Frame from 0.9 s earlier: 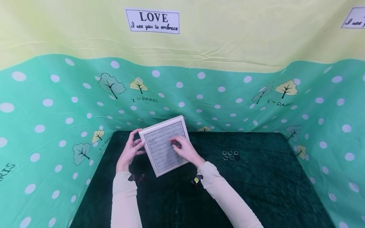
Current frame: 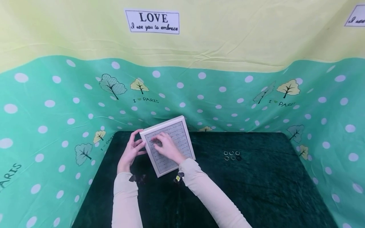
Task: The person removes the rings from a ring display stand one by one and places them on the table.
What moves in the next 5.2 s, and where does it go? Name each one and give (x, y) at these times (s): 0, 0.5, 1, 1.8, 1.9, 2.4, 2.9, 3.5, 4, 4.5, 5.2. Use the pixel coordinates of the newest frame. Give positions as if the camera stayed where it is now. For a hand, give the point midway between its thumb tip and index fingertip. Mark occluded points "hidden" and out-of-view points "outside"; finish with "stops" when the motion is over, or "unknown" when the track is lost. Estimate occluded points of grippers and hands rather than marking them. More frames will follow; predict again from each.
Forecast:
small metal ring: (152, 140) (152, 141) (151, 142) (159, 146) (161, 147) (167, 151) (177, 153) (189, 156) (194, 159) (204, 158) (216, 160)
right hand: (149, 143) (148, 143) (148, 143) (156, 147) (157, 148) (164, 151) (176, 154) (187, 158) (192, 160) (202, 159) (213, 160)

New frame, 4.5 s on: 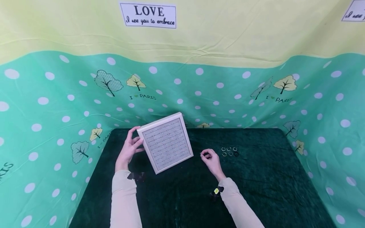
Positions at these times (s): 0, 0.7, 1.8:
small metal ring: (201, 155) (213, 156) (225, 161)
right hand: (199, 156) (211, 156) (224, 161)

